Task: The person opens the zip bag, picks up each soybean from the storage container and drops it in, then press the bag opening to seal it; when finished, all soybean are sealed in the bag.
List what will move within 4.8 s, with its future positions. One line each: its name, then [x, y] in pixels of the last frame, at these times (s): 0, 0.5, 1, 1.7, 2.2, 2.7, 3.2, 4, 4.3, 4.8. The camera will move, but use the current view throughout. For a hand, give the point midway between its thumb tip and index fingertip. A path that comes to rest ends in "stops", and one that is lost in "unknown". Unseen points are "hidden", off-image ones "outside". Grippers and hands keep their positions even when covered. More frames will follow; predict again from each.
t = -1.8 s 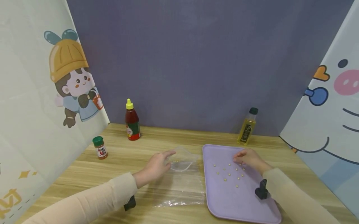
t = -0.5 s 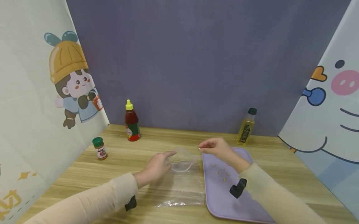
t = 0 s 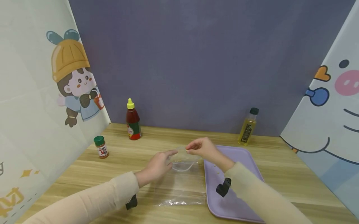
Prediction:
soybean: [215, 165] [215, 165] [215, 165] [215, 165] [214, 165] [213, 158] [202, 151] hidden hidden hidden
right hand: [189, 152] [192, 151] [210, 153] [216, 164] [216, 166] [214, 159] [203, 152] [194, 153] [202, 153] [221, 152]

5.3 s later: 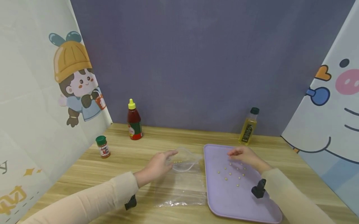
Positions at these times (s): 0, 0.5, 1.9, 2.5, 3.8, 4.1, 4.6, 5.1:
soybean: [231, 164] [231, 164] [220, 150] [196, 151] hidden hidden hidden hidden
right hand: [231, 157] [232, 165] [222, 152] [198, 152] [223, 154] [236, 158] [245, 166] [246, 167]

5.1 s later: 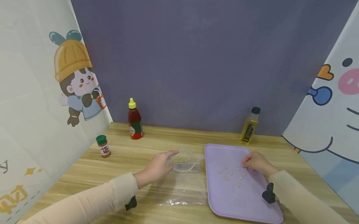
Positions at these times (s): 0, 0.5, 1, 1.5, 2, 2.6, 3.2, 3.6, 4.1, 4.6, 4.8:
soybean: [245, 167] [240, 154] [227, 149] [205, 152] [192, 154] hidden hidden hidden hidden hidden hidden
right hand: [247, 167] [242, 156] [229, 150] [207, 153] [194, 155] [198, 154] [224, 152] [237, 157] [249, 167] [250, 172] [250, 171]

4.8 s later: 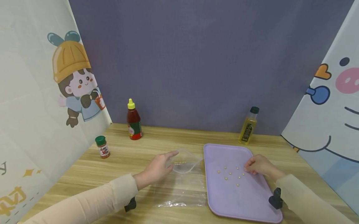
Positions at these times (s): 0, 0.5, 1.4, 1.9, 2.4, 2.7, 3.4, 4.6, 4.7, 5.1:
soybean: [245, 169] [237, 157] [201, 150] [187, 152] hidden hidden hidden hidden hidden hidden
soybean: [238, 168] [238, 168] [238, 168] [238, 168] [238, 168] [238, 168] [238, 168] [237, 167] [237, 167] [235, 159]
right hand: [249, 171] [238, 160] [203, 151] [189, 154] [204, 152] [216, 153] [236, 163] [241, 169] [241, 169] [237, 162]

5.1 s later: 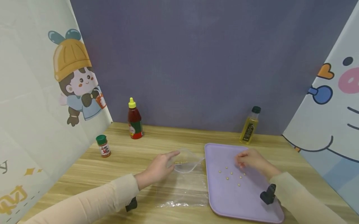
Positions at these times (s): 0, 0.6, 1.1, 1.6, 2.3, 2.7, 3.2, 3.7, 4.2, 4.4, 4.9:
soybean: [236, 159] [213, 151] [195, 150] hidden hidden hidden hidden hidden hidden hidden hidden
soybean: [227, 167] [227, 167] [227, 167] [227, 167] [227, 167] [227, 167] [227, 167] [227, 163] [215, 153] [208, 151] [193, 151]
right hand: [238, 161] [216, 152] [197, 152] [202, 150] [225, 159] [229, 168] [229, 170] [230, 166] [217, 155] [210, 152] [195, 153]

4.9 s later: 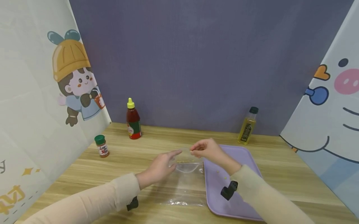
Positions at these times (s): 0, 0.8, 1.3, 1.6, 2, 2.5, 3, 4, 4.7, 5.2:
soybean: [218, 172] [218, 172] [218, 172] [218, 172] [217, 171] [217, 166] [210, 152] hidden hidden hidden
right hand: [193, 153] [205, 152] [218, 166] [219, 172] [219, 173] [219, 168] [213, 153] [200, 152] [225, 158] [242, 167]

